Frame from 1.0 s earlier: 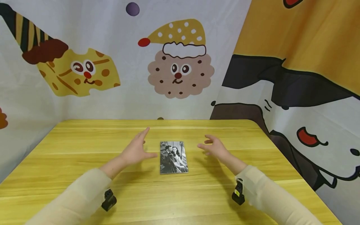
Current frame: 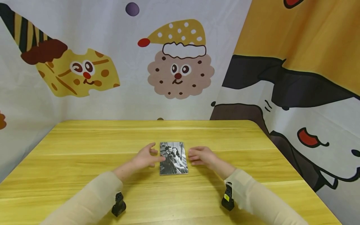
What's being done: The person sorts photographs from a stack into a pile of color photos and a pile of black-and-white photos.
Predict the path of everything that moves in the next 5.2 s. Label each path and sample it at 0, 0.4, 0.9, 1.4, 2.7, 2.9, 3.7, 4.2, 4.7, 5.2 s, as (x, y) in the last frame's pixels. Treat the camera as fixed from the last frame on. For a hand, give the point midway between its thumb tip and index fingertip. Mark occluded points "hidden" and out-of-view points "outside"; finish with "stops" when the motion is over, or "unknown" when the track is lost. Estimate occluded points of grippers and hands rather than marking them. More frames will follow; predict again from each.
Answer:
black-and-white photo of a couple: (174, 157) (174, 157) (173, 157) (173, 156) (172, 151) (170, 150) (159, 150) (151, 151) (144, 151) (139, 153)
left hand: (160, 151) (161, 152) (161, 151) (161, 149) (160, 147) (157, 147) (146, 146) (139, 147) (132, 147) (128, 150)
right hand: (191, 151) (189, 150) (189, 149) (189, 148) (184, 147) (181, 146) (171, 146) (164, 146) (158, 146) (154, 149)

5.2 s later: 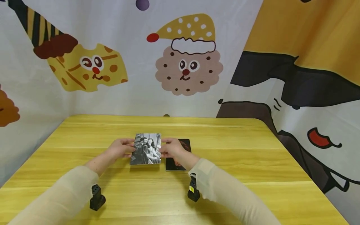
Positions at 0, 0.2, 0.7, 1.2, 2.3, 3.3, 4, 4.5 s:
color portrait photo of a red-haired woman: (179, 154) (179, 154) (179, 154) (179, 154) (179, 154) (180, 152) (180, 149) (184, 148)
left hand: (135, 145) (134, 146) (131, 147) (140, 144) (165, 149) (166, 147) (167, 145) (171, 143)
right hand: (160, 144) (160, 146) (160, 147) (170, 143) (193, 146) (194, 144) (192, 144) (196, 143)

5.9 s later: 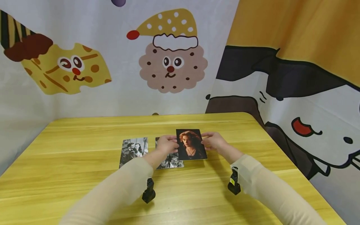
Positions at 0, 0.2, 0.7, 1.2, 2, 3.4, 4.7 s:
color portrait photo of a red-haired woman: (191, 144) (193, 144) (197, 145) (200, 147) (201, 150) stops
left hand: (178, 141) (181, 142) (185, 144) (188, 146) (187, 142) (155, 145) (155, 144)
right hand: (203, 138) (205, 140) (208, 139) (211, 141) (211, 142) (184, 144) (183, 143)

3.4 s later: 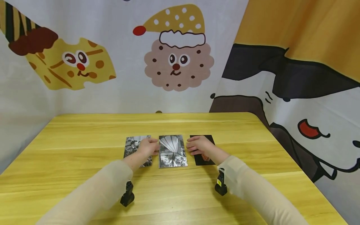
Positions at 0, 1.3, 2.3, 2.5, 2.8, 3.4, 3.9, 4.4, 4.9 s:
black-and-white photo of a balloon: (172, 151) (172, 149) (174, 142) (174, 141) (173, 141) (169, 141) (164, 141) (156, 141) (148, 143)
left hand: (158, 143) (158, 142) (161, 136) (161, 135) (160, 134) (155, 135) (150, 135) (142, 135) (135, 138)
right hand: (188, 143) (187, 142) (186, 139) (186, 138) (185, 137) (181, 136) (176, 136) (169, 137) (161, 137)

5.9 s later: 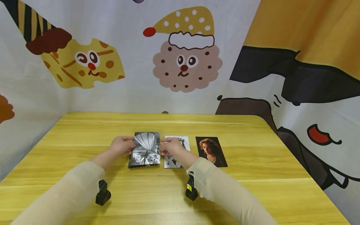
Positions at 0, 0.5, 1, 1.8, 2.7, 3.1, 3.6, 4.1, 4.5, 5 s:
black-and-white portrait photo of a dark-haired woman: (177, 151) (177, 151) (177, 151) (177, 151) (178, 151) (178, 149) (179, 146) (177, 145) (175, 144) (170, 144)
left hand: (134, 143) (133, 138) (150, 137) (163, 144) (165, 144) (166, 143) (166, 141) (164, 140) (162, 139) (157, 140)
right hand: (160, 145) (163, 142) (176, 140) (190, 142) (191, 142) (191, 141) (190, 140) (189, 140) (187, 139) (182, 139)

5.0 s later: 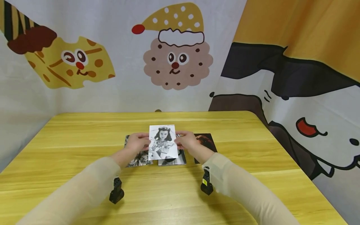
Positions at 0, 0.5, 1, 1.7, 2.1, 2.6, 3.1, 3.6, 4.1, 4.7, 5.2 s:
black-and-white portrait photo of a dark-haired woman: (163, 142) (158, 142) (154, 142) (148, 144) (145, 145) (138, 147) stops
left hand: (150, 138) (145, 139) (141, 139) (136, 141) (132, 142) (125, 141) (130, 139) (148, 138) (157, 142) stops
right hand: (175, 136) (171, 136) (167, 136) (161, 139) (158, 140) (155, 141) (162, 138) (178, 134) (184, 136) stops

